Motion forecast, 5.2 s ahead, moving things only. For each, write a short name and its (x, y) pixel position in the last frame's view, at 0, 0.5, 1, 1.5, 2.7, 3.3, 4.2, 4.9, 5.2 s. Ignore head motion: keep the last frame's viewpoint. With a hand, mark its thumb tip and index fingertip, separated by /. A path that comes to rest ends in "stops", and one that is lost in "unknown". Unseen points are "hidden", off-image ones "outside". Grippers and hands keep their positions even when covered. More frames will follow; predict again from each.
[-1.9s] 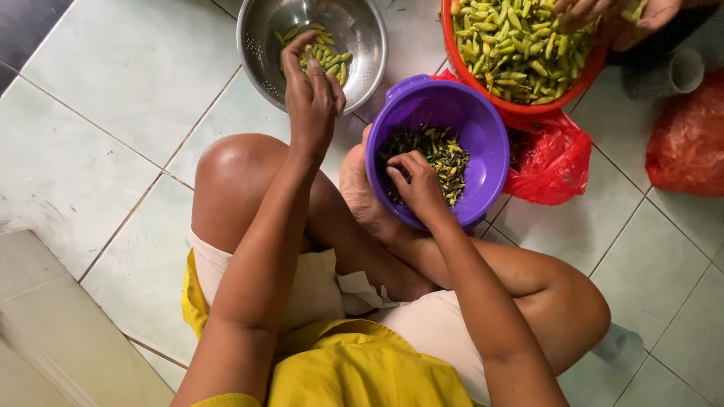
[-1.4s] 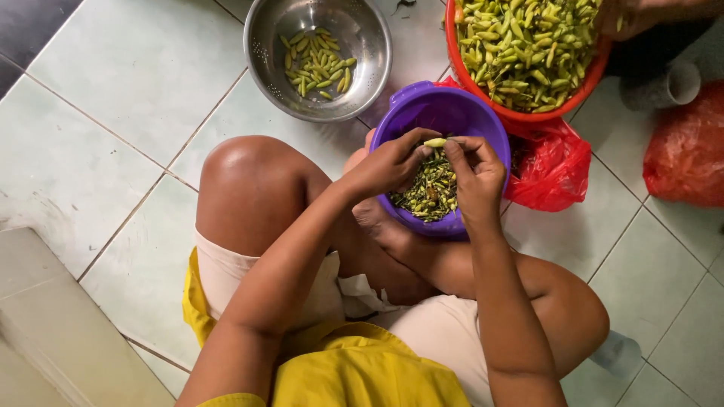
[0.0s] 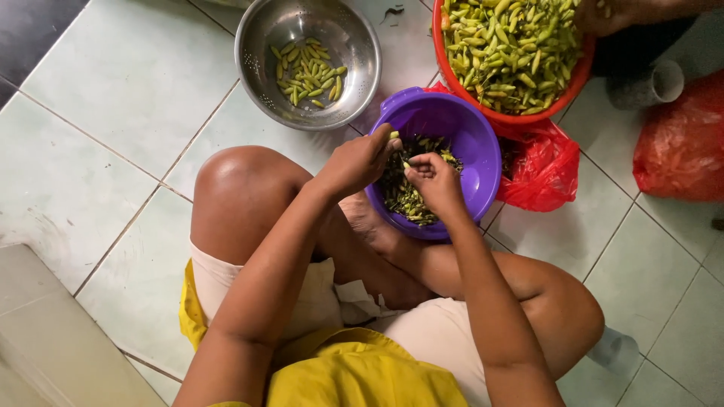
pale green chili pepper: (394, 135) (406, 146) (412, 153) (412, 150) (384, 116) (381, 117) (375, 114) hidden hidden
small pale green chili pepper: (406, 166) (434, 162) (427, 157) hidden hidden hidden hidden hidden hidden
left hand: (398, 146)/(392, 145) (410, 156)/(404, 154) (415, 160)/(410, 159) (415, 161)/(408, 161) (395, 125)/(390, 127) (389, 123)/(384, 123) (378, 125)/(370, 122) (357, 104)/(328, 57) (412, 152)/(413, 144)
right hand: (406, 173)/(411, 159) (433, 169)/(432, 150) (431, 160)/(441, 144) (420, 157)/(418, 155) (411, 214)/(413, 202) (418, 203)/(421, 199) (396, 180)/(396, 173) (420, 168)/(420, 158) (426, 161)/(424, 154)

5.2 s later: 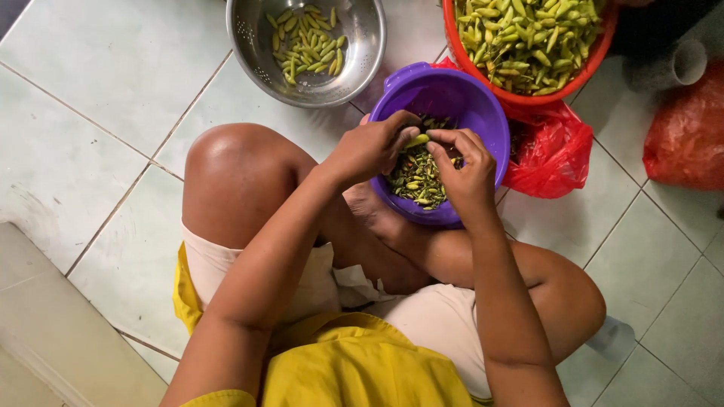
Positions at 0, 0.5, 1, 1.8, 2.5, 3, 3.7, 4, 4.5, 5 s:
left hand: (416, 132)/(416, 124) (413, 151)/(415, 142) (357, 85)/(345, 33) (415, 140)/(412, 80) (424, 153)/(418, 150) (426, 162)/(423, 156) (422, 165)/(433, 141) (423, 167)/(438, 140) (416, 166)/(434, 144) (418, 170)/(431, 150)
right hand: (431, 143)/(429, 135) (424, 151)/(427, 148) (416, 194)/(413, 179) (434, 157)/(431, 151) (430, 158)/(429, 155) (444, 153)/(448, 146) (439, 152)/(433, 161) (444, 146)/(430, 160) (450, 144)/(438, 150) (429, 173)/(432, 166)

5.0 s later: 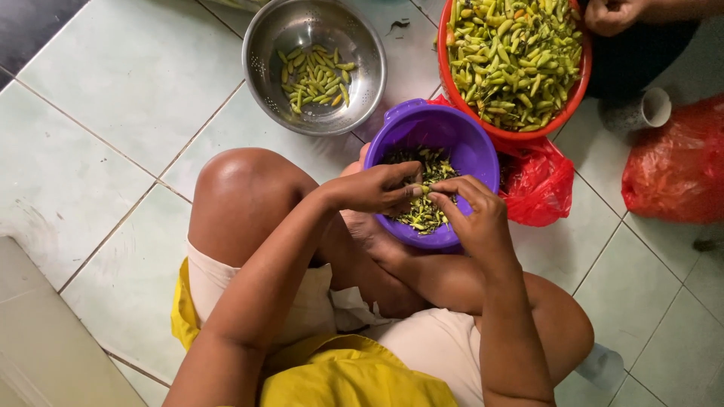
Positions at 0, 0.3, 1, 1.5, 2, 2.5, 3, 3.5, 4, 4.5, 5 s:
small green chili pepper: (425, 190) (426, 193) (423, 183) (394, 103) hidden hidden hidden hidden hidden hidden hidden
yellowish chili pepper: hidden hidden hidden hidden hidden (444, 171) (445, 195) (428, 199) (424, 198) (403, 161) (377, 130)
left hand: (416, 195)/(429, 177) (416, 198)/(432, 177) (418, 187)/(424, 171) (416, 184)/(408, 184) (377, 160)/(378, 144) (375, 160)/(375, 146) (382, 174)/(381, 164) (408, 197)/(417, 190) (417, 200)/(427, 190) (399, 167)/(398, 159) (376, 139)/(371, 131)
right hand: (428, 198)/(431, 191) (437, 194)/(437, 191) (421, 196)/(429, 177) (429, 121)/(439, 92) (467, 207)/(494, 198) (447, 178)/(446, 166) (452, 205)/(448, 191) (437, 203)/(442, 189) (433, 197)/(443, 189) (436, 213)/(425, 207) (424, 221)/(424, 218)

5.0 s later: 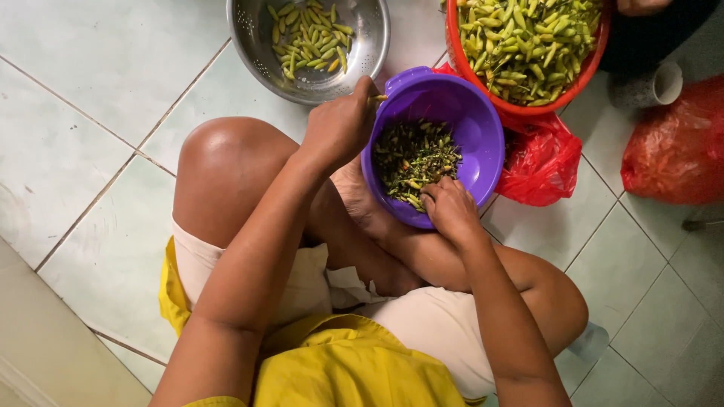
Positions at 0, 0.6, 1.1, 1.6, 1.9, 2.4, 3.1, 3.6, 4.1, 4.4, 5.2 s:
yellowish chili pepper: (379, 98) (373, 86) (368, 78) (362, 77) hidden hidden hidden hidden hidden hidden hidden
light green chili pepper: hidden hidden hidden hidden hidden (440, 167) (433, 161) (426, 156) (432, 159) (435, 161) (432, 171)
left hand: (378, 108)/(373, 99) (381, 92)/(363, 90) (366, 88)/(358, 84) (356, 83)/(360, 77) (339, 79)/(334, 20) (394, 121)/(402, 93) (424, 166)/(430, 154) (421, 161)/(422, 155) (423, 169)/(432, 153) (422, 176)/(428, 163) (420, 182)/(423, 181)
right hand: (424, 198)/(423, 194) (431, 212)/(436, 203) (419, 193)/(417, 177) (405, 201)/(412, 196) (401, 202)/(399, 193) (448, 165)/(448, 153) (444, 157)/(444, 157) (454, 169)/(452, 151) (466, 155)/(471, 145) (443, 160)/(449, 154) (444, 169)/(440, 170)

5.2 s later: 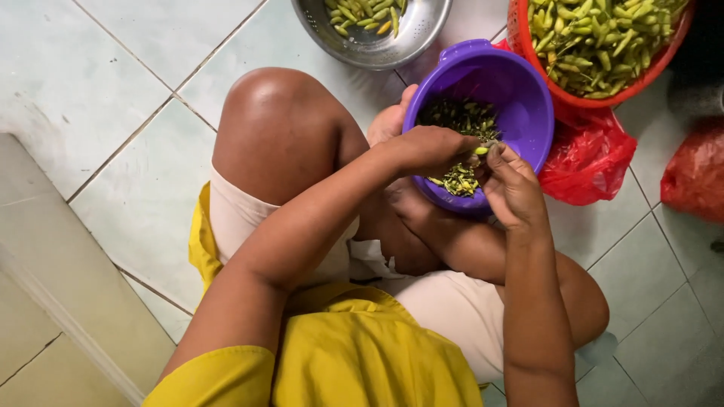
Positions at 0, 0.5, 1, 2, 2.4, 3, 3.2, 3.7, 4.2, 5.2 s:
light green chili pepper: (481, 150) (465, 121) hidden hidden hidden hidden hidden hidden hidden hidden
pale yellow-green chili pepper: hidden hidden hidden (490, 145) (485, 144) (465, 68) (467, 52) (476, 66) (489, 113) (491, 133)
left hand: (467, 160)/(468, 159) (451, 132)/(456, 121) (399, 67)/outside (489, 144)/(492, 138) (481, 147)/(476, 148) (473, 71)/(466, 77) (466, 48)/(467, 62) (476, 60)/(473, 77) (488, 117)/(483, 122) (492, 135)/(478, 143)
right hand: (493, 150)/(488, 151) (471, 183)/(473, 180) (464, 180)/(464, 165) (505, 147)/(519, 135) (495, 142)/(515, 134) (449, 174)/(449, 170) (444, 181)/(440, 175) (441, 180)/(438, 176) (493, 156)/(489, 145) (527, 149)/(521, 143)

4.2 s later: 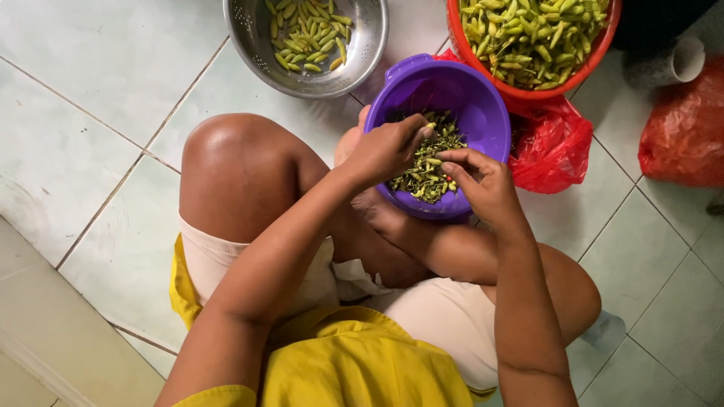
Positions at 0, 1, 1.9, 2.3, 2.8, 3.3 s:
pale yellow-green chili pepper: (430, 127) (436, 145) (433, 141) (439, 138) (446, 129) (438, 126)
plump pale green chili pepper: hidden hidden (447, 167) (439, 157) (442, 153) (436, 152)
left hand: (428, 131)/(428, 135) (435, 147)/(427, 156) (432, 142)/(426, 154) (437, 141)/(432, 154) (444, 128)/(445, 150) (436, 127)/(437, 148)
right hand: (443, 166)/(437, 156) (476, 153)/(470, 148) (462, 174)/(461, 168) (450, 159)/(451, 156) (466, 157)/(460, 151) (434, 188)/(440, 182)

